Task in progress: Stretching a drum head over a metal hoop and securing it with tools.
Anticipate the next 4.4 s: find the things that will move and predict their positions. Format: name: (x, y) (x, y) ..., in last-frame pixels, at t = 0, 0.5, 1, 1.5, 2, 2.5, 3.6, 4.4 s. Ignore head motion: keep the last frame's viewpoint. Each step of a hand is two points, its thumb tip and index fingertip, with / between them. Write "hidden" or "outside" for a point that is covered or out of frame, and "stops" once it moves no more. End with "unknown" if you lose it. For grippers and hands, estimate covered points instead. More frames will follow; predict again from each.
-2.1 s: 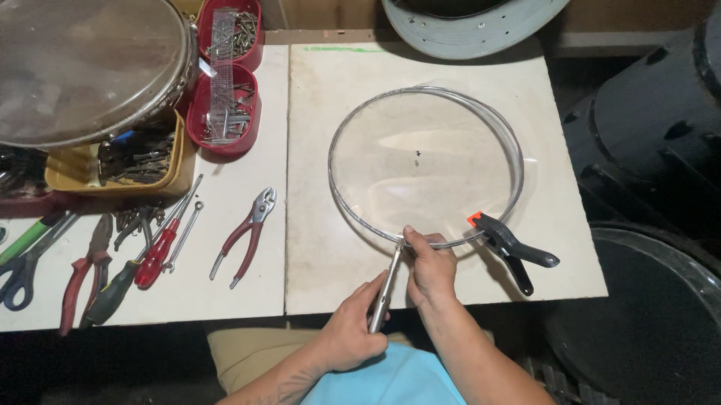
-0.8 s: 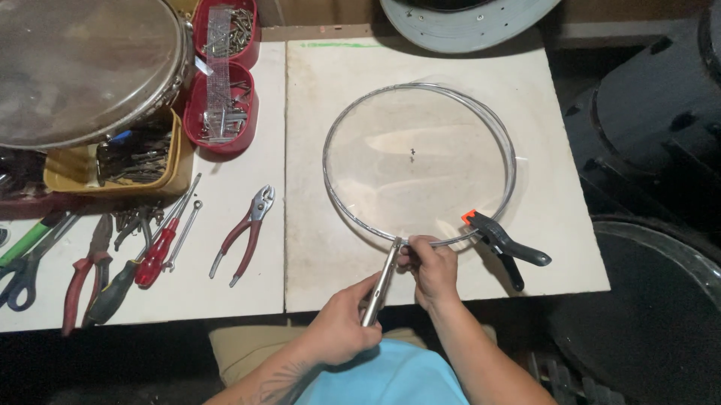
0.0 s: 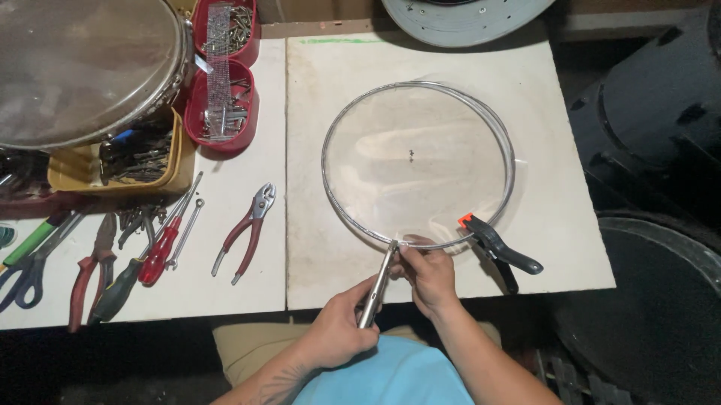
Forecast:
left hand: (371, 332)/(393, 275) (371, 338)/(390, 276) (369, 340)/(390, 276) (370, 341)/(391, 277) (373, 342)/(394, 278) (374, 339)/(394, 275) (373, 337)/(398, 284) (382, 294)/(366, 307)
right hand: (402, 246)/(403, 240) (404, 243)/(403, 246) (406, 242)/(406, 246) (409, 240)/(409, 246) (408, 240)/(406, 246) (406, 241)/(406, 250) (408, 242)/(404, 248) (372, 333)/(352, 324)

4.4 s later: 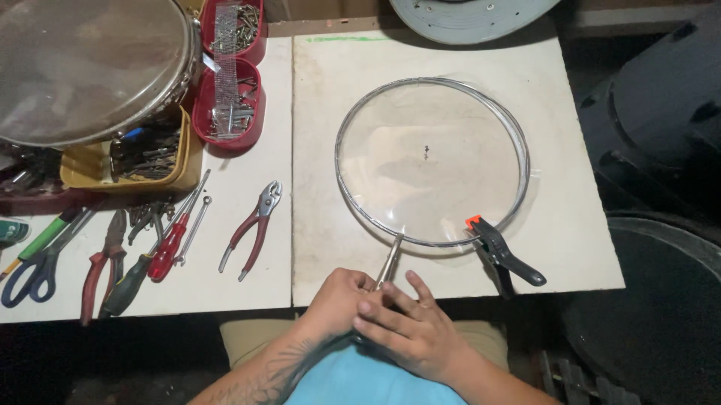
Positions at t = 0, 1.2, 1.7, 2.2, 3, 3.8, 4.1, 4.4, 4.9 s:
clear drum head on metal hoop: (431, 162) (426, 168) (419, 170) stops
silver locking pliers: (385, 276) (384, 279) (387, 286) (387, 292) (383, 290) (383, 285) stops
red-handled slip-joint pliers: (256, 222) (271, 224) (338, 259) (336, 260) (341, 264) (348, 264) (349, 262) (352, 267) (354, 270)
left hand: (387, 292)/(372, 304) (281, 246)/(279, 245) (320, 297)/(348, 276) (321, 288)/(344, 282) (324, 291)/(341, 287) (329, 293)/(350, 287) (331, 293)/(346, 289) (335, 296)/(356, 283) (338, 298)/(359, 286)
right hand: (377, 330)/(357, 321) (342, 320)/(360, 338) (341, 343)/(365, 355) (342, 351)/(366, 364) (337, 350)/(362, 362) (336, 342)/(359, 355) stops

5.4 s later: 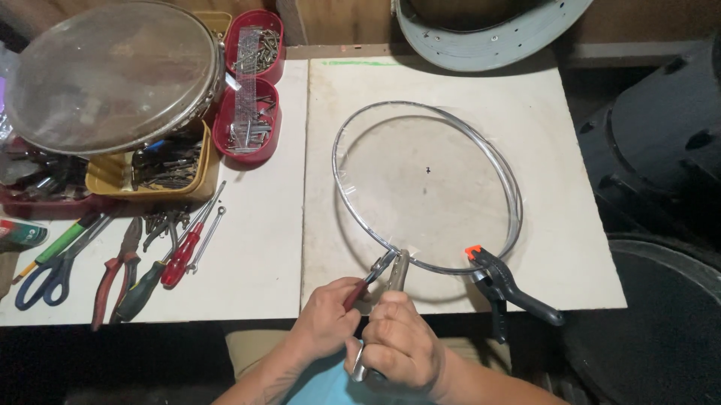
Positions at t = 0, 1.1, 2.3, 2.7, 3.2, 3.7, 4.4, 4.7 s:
silver locking pliers: (394, 288) (389, 294) (390, 295) (391, 294) (390, 295) (392, 296) (392, 298) (403, 306)
red-handled slip-joint pliers: (366, 281) (340, 273) (342, 274) (350, 275) (353, 278) (359, 283) (345, 273) (344, 274)
left hand: (349, 312)/(369, 297) (321, 308)/(338, 302) (325, 309)/(323, 309) (328, 304)/(318, 302) (329, 307)/(323, 308) (332, 315)/(339, 319) (328, 301)/(315, 301) (321, 305)/(332, 301)
right hand: (349, 340)/(370, 353) (348, 338)/(366, 355) (348, 337)/(358, 353) (349, 331)/(359, 351) (349, 333)/(358, 353) (350, 336)/(360, 352) (348, 338)/(362, 356) (359, 361)/(385, 375)

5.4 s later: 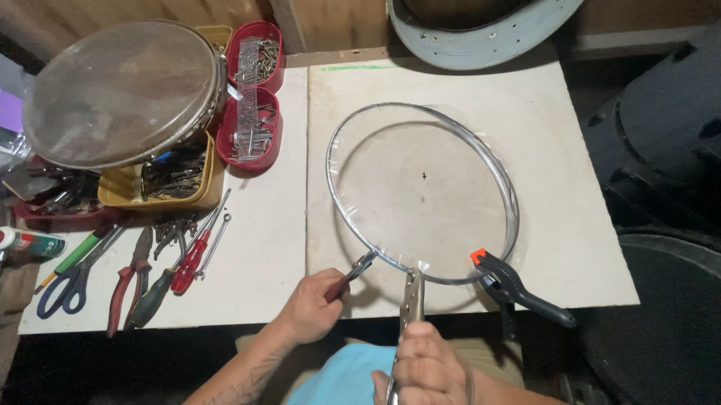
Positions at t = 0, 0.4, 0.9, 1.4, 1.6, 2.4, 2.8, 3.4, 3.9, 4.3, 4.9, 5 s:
clear drum head on metal hoop: (422, 191) (435, 171) (425, 163) (421, 166) (420, 165) (419, 187) (418, 185) (427, 184) (424, 183) (444, 165) stops
silver locking pliers: (410, 316) (376, 270) (353, 261) (334, 253) (320, 255) (320, 255) (320, 255) (320, 255) (320, 255) (320, 255) (322, 247) (323, 246)
red-handled slip-joint pliers: (350, 276) (298, 241) (285, 243) stops
black spring clamp with orange tips: (510, 288) (510, 288) (510, 288) (510, 288) (510, 288) (395, 297) (397, 288) (427, 285) (441, 283) (500, 255) stops
left hand: (332, 302)/(343, 302) (291, 267)/(287, 251) (342, 292)/(353, 267) (314, 289)/(318, 244) (372, 289)/(366, 267) (410, 304)/(410, 305) (416, 314)/(411, 310) (449, 326)/(430, 317) (464, 329)/(463, 314) (385, 299)/(379, 276) (355, 274)/(345, 251) (351, 274)/(341, 252)
right hand: (371, 377)/(409, 391) (346, 298)/(345, 305) (349, 330)/(348, 313) (510, 223)/(496, 237) (483, 207)/(480, 220) (460, 252)/(460, 263) (455, 254)/(460, 264) (449, 258)/(451, 263) (459, 250)/(456, 271) (528, 219)/(529, 220) (414, 274)/(410, 264) (417, 255)/(418, 243)

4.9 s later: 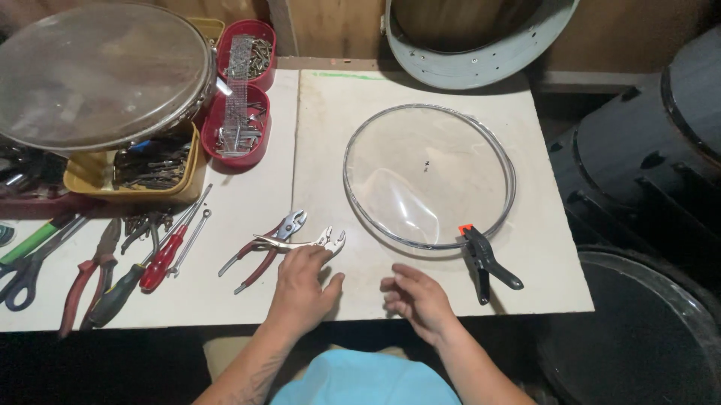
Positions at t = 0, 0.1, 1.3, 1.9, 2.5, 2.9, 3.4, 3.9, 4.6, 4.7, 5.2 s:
left hand: (339, 276)/(330, 253) (335, 276)/(326, 254) (397, 243)/(397, 255) (392, 244)/(393, 251) (388, 242)/(388, 252) (396, 242)/(395, 257) (399, 252)/(397, 264) (404, 258)/(406, 266) (385, 232)/(384, 241) (381, 232)/(386, 246) (391, 249)/(391, 252)
right hand: (396, 278)/(392, 269) (399, 260)/(400, 249) (411, 241)/(403, 254) (409, 244)/(404, 256) (415, 248)/(412, 259) (410, 245)/(405, 259) (412, 250)/(406, 263) (406, 264)/(412, 249) (435, 253)/(427, 249) (437, 252)/(430, 250) (425, 258)/(420, 250)

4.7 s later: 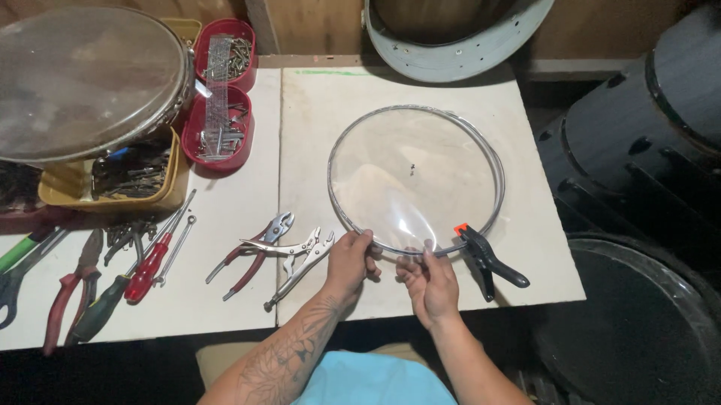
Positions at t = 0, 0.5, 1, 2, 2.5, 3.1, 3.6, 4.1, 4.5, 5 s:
left hand: (370, 231)/(376, 245) (381, 248)/(382, 251) (383, 249)/(382, 252) (393, 249)/(390, 264) (391, 249)/(390, 264) (385, 250)/(383, 261) (385, 251)/(388, 261) (387, 249)/(384, 260) (391, 251)/(393, 262) (382, 254)/(390, 260)
right hand: (428, 249)/(421, 248) (416, 256)/(411, 247) (412, 256)/(408, 250) (410, 254)/(401, 264) (405, 256)/(397, 265) (409, 253)/(400, 263) (395, 245)/(387, 258) (409, 250)/(402, 264) (416, 244)/(403, 263) (475, 404)/(474, 382)

